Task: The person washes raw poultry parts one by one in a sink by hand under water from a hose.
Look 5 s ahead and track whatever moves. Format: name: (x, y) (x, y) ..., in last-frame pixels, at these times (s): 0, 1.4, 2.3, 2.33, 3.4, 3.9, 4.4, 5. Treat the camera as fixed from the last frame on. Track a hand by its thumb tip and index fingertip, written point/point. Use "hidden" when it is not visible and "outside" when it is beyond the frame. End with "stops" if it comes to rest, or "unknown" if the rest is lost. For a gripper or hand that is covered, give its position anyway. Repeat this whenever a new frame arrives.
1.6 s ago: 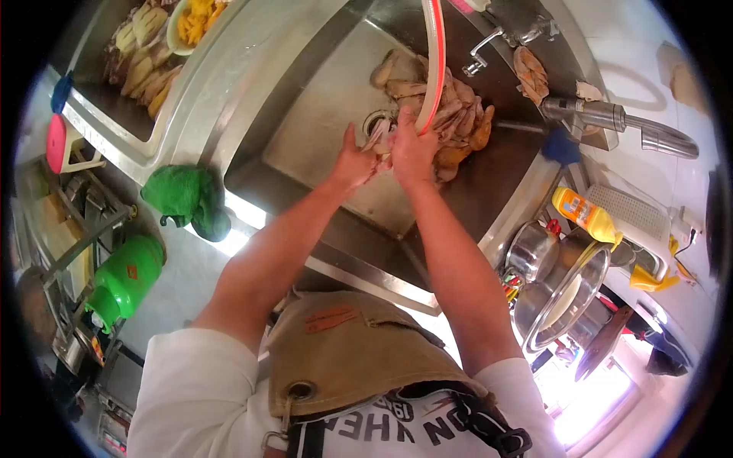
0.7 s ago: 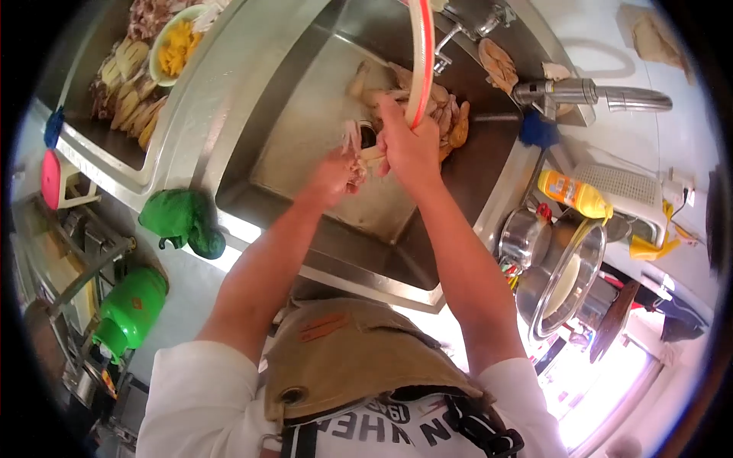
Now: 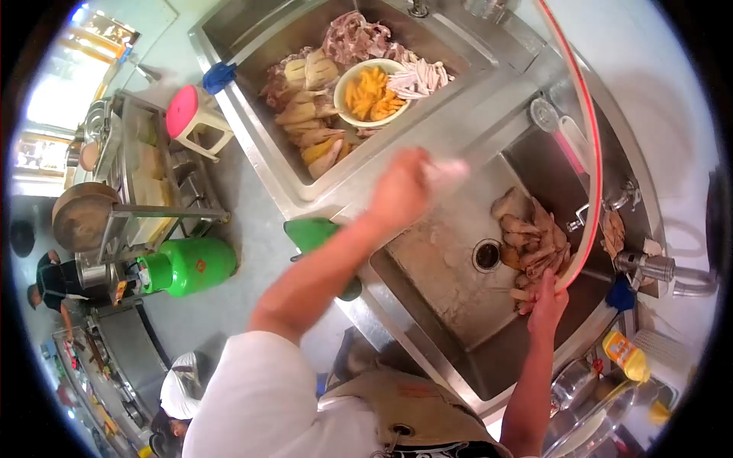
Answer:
translucent hose with red stripe: (592, 143) (602, 204) (605, 210) (604, 209) (589, 223) (579, 212) (570, 220) (558, 232)
pale raw duck head: hidden (504, 248) (498, 259) (497, 259) (507, 261) (505, 268) (503, 266) (499, 272)
left hand: (426, 179)/(427, 166) (506, 262)/(506, 257) (501, 262)/(502, 264) (501, 263)/(503, 264) (512, 281)/(509, 275) (507, 278)/(504, 284) (502, 278)/(504, 269) (496, 276)/(496, 267)
right hand: (550, 269)/(541, 288) (559, 247)/(547, 263) (551, 255)/(537, 273) (547, 256)/(534, 274) (552, 257)/(540, 276) (542, 251)/(529, 270) (539, 250)/(528, 269) (536, 249)/(528, 265)

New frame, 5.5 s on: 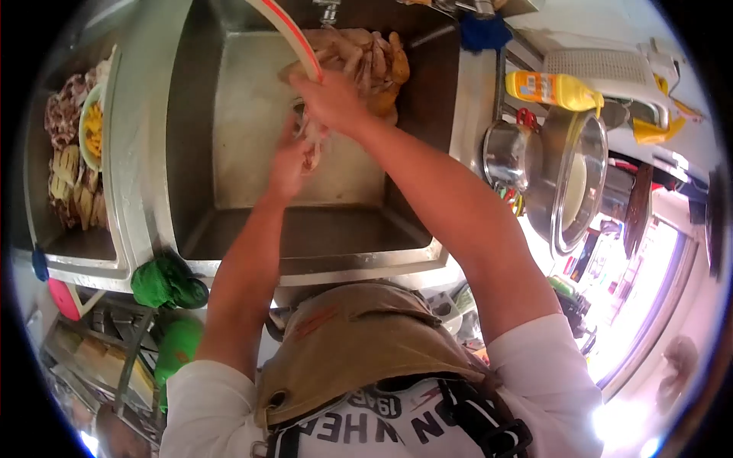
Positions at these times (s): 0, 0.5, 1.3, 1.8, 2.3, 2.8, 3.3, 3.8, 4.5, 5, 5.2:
translucent hose with red stripe: (289, 32) outside outside outside outside (215, 17) outside outside outside outside outside
pale raw duck head: (310, 143) (314, 146) (210, 160) (107, 182) hidden hidden hidden hidden hidden hidden hidden
pale raw duck head: hidden hidden hidden hidden hidden hidden (271, 132) (252, 137) (255, 124) (257, 120) (266, 115)
left hand: (313, 138)/(301, 115) (312, 130)/(317, 123) (213, 164)/(200, 154) (109, 189)/(108, 192) (295, 96)/(289, 106) (304, 120)/(298, 119) (279, 137)/(286, 127) (259, 129)/(263, 127) (257, 124)/(269, 126) (263, 125)/(268, 122) (264, 121)/(268, 117)
right hand: (294, 78)/(311, 105) (300, 55)/(330, 97) (301, 91)/(314, 120) (300, 63)/(308, 87) (318, 80)/(331, 96) (312, 102)/(314, 105) (266, 79)/(276, 114) (242, 81)/(258, 114) (249, 76)/(259, 110) (243, 81)/(252, 114) (249, 75)/(258, 111)

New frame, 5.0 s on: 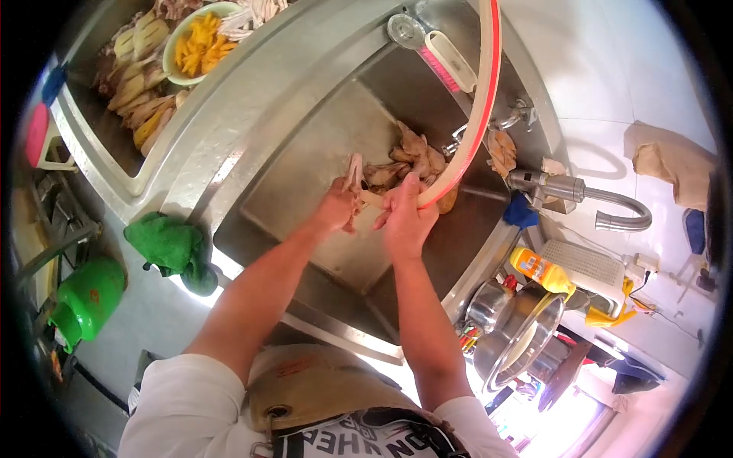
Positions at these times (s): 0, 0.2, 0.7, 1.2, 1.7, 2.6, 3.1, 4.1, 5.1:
translucent hose with red stripe: (483, 105) (483, 109) (484, 112) (489, 121) (458, 120) (437, 131) (427, 133) (518, 71) (458, 90)
pale raw duck head: (354, 183) (356, 182) (354, 183) (347, 181) (369, 185) (356, 190) (356, 192) (386, 205) hidden
left hand: (357, 192)/(359, 191) (354, 187)/(354, 183) (350, 192)/(354, 189) (357, 190)/(354, 189) (366, 204)/(369, 205) (353, 202)/(353, 189) (352, 205)/(351, 194) (375, 226)/(367, 204) (360, 157)/(346, 167)
right hand: (410, 175)/(393, 199) (417, 175)/(397, 200) (415, 176)/(398, 199) (424, 174)/(407, 197) (408, 163)/(394, 184) (395, 173)/(383, 193) (391, 177)/(380, 194) (441, 228)/(428, 251) (453, 183)/(451, 189)

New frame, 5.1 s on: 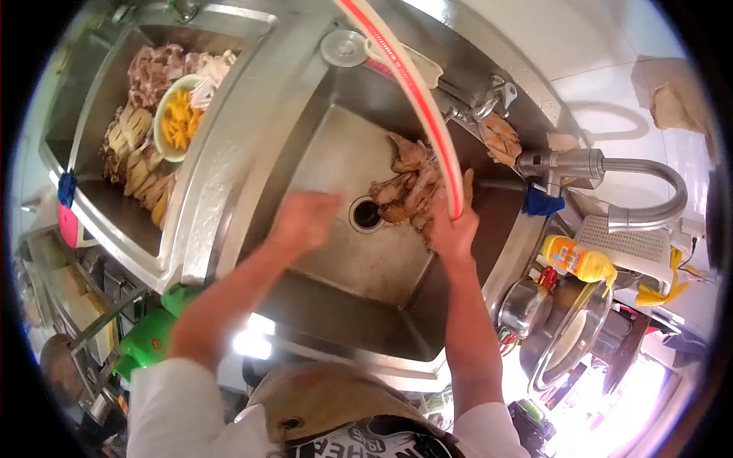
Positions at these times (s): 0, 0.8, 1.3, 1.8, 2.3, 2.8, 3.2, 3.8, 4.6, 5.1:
translucent hose with red stripe: (415, 92) (330, 142) (341, 154) (367, 143) (405, 130) (463, 112) (441, 133) (420, 144) (398, 137) (392, 143)
pale raw duck head: hidden hidden hidden hidden hidden (376, 300) (357, 251) (357, 214) (338, 234) (338, 238)
left hand: (330, 199)/(323, 210) (400, 196)/(397, 187) (442, 226)/(440, 217) (456, 237)/(453, 229) (461, 251)/(459, 245) (380, 293)/(384, 291) (370, 265)/(371, 254) (360, 226)/(363, 221) (338, 250)/(329, 232) (336, 251)/(336, 239)
right hand: (436, 199)/(437, 206) (360, 223)/(367, 224) (360, 244)/(361, 243) (376, 256)/(371, 254) (371, 284)/(367, 276) (420, 279)/(412, 294) (388, 263)/(382, 282) (374, 230)/(371, 255) (357, 207)/(357, 229) (357, 213)/(355, 233)

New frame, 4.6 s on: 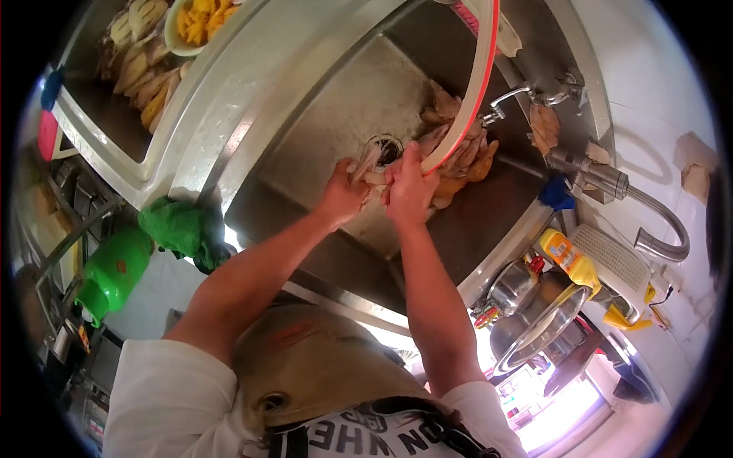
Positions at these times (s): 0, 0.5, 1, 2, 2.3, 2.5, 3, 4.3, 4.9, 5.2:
translucent hose with red stripe: (479, 89) (465, 92) (465, 93) (530, 168) (531, 185) (527, 188) (522, 150) (392, 45) (421, 52) (496, 69)
pale raw duck head: (365, 167) (361, 171) (362, 168) (391, 169) (402, 165) (426, 183) (386, 168) hidden hidden hidden
yellow raw duck head: (449, 188) (449, 188) (449, 188) (449, 188) (449, 188) (449, 188) (449, 188) (449, 188) (449, 188) (399, 183)
left hand: (365, 185)/(354, 163) (357, 185)/(358, 173) (361, 184)/(357, 171) (395, 180)/(392, 167) (411, 194)/(406, 176) (432, 199)/(421, 196) (372, 196)/(375, 184) (411, 192)/(408, 181) (404, 189)/(410, 174) (401, 182)/(403, 189)
right hand: (413, 143)/(403, 167) (405, 149)/(396, 170) (405, 147)/(393, 170) (479, 183)/(464, 209) (486, 201)/(468, 226) (484, 200)/(464, 222) (476, 219)/(467, 242) (434, 197)/(437, 205) (458, 186)/(459, 192) (464, 169)/(451, 189)

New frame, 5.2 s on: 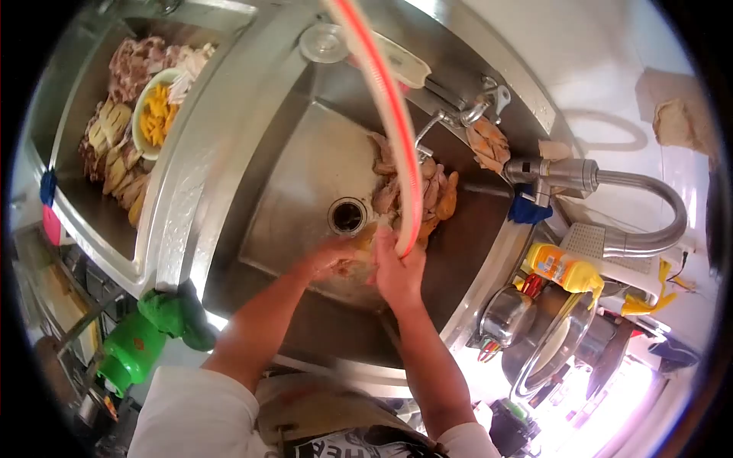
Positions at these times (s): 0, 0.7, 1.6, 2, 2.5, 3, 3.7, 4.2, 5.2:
translucent hose with red stripe: (392, 112) (414, 112) (419, 159) (408, 166) (425, 165) (426, 159) (439, 165) (409, 175) (390, 155)
yellow raw duck head: (360, 244) (322, 240) (340, 238) (331, 227) (328, 225) (325, 233) stops
left hand: (355, 245)/(362, 249) (319, 232)/(335, 226) (344, 253)/(344, 231) (332, 243)/(335, 228) (330, 238)/(336, 242) (328, 245)/(335, 246) (329, 240)/(336, 239) (331, 250)/(332, 240) (325, 252)/(323, 228)
right hand: (383, 228)/(378, 250) (355, 236)/(355, 262) (366, 251)/(360, 265) (358, 253)/(352, 267) (351, 253)/(346, 271) (352, 250)/(342, 269) (364, 252)/(356, 269) (365, 248)/(361, 271) (348, 222)/(343, 243)

